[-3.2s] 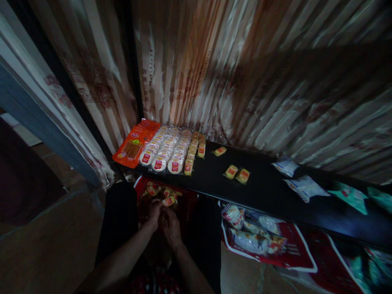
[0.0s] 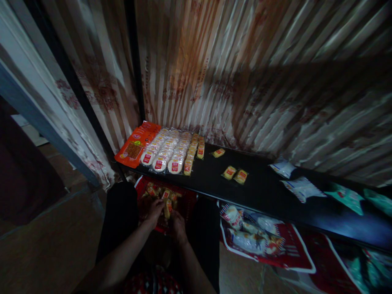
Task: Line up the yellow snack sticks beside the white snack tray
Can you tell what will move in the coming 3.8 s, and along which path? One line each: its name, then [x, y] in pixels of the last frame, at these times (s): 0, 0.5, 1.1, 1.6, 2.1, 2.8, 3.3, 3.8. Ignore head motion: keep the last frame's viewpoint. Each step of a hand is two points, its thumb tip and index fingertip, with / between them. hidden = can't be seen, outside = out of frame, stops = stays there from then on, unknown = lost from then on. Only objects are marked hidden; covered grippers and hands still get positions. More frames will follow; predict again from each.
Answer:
yellow snack packet with red label: [168, 209] [171, 206] [166, 203] [168, 201] [173, 201] [184, 198] [198, 188] [206, 177]
left hand: [167, 201]/[164, 202] [170, 205]/[168, 205] [165, 205]/[166, 206] [168, 203]/[167, 206] [171, 201]/[172, 201] [178, 199]/[179, 199] [192, 193]/[195, 187] [200, 185]/[204, 179]
right hand: [170, 210]/[168, 211] [171, 210]/[173, 207] [169, 211]/[167, 207] [170, 209]/[170, 206] [172, 209]/[173, 204] [185, 207]/[187, 200] [200, 196]/[201, 191] [207, 184]/[208, 179]

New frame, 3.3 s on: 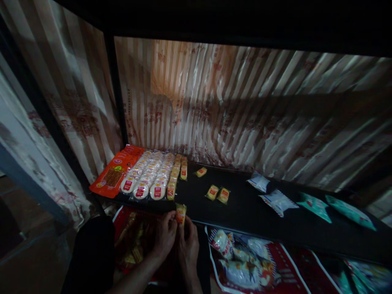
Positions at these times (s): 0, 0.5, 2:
yellow snack packet with red label: [181, 214] [187, 200] [185, 182]
left hand: [173, 221]/[178, 214] [182, 210]/[186, 202] [187, 192]/[188, 186]
right hand: [182, 224]/[184, 217] [189, 208]/[191, 202] [188, 187]/[188, 183]

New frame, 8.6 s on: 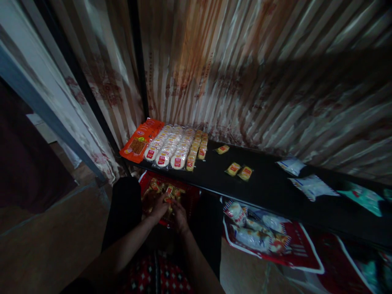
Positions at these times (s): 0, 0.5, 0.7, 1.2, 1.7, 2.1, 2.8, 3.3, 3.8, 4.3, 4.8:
yellow snack packet with red label: [168, 202] [173, 207] [172, 209] [171, 205] [173, 200] [174, 198] [168, 200] [168, 203] [175, 197] [178, 199] [182, 198]
left hand: [169, 205]/[170, 195] [167, 206]/[168, 202] [168, 208]/[168, 205] [168, 212]/[167, 206] [169, 210]/[168, 203] [172, 208]/[169, 201] [166, 204]/[168, 199] [162, 207]/[165, 203] unknown

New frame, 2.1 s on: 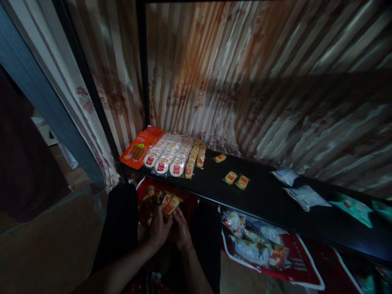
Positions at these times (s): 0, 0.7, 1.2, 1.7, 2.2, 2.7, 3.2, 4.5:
yellow snack packet with red label: [171, 205] [165, 207] [165, 210] [172, 204] [175, 206] [180, 205] [191, 196] [204, 170]
left hand: [169, 216]/[167, 208] [164, 211]/[165, 207] [159, 215]/[161, 211] unknown
right hand: [174, 212]/[173, 206] [172, 211]/[171, 206] [171, 212]/[170, 207] [174, 212]/[171, 207] [180, 210]/[175, 207] [181, 212]/[181, 206] [190, 203]/[192, 200] [206, 175]/[204, 174]

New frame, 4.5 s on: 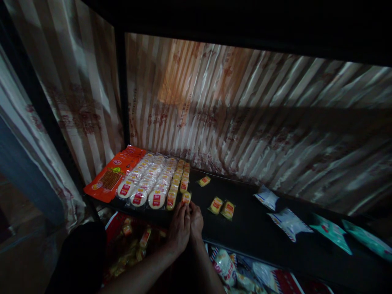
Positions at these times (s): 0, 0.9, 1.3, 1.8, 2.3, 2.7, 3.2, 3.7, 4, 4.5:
yellow snack packet with red label: [186, 198] [185, 190] [184, 189] stops
left hand: [187, 216]/[187, 205] [189, 206]/[191, 196] [190, 202]/[191, 194] [190, 200]/[190, 192] [188, 203]/[186, 193] stops
right hand: [188, 206]/[186, 202] [187, 197]/[185, 194] [185, 195]/[185, 192] [186, 196]/[184, 191] [187, 195]/[186, 189] [186, 193]/[187, 187] [189, 189]/[188, 185] [188, 188]/[188, 184] stops

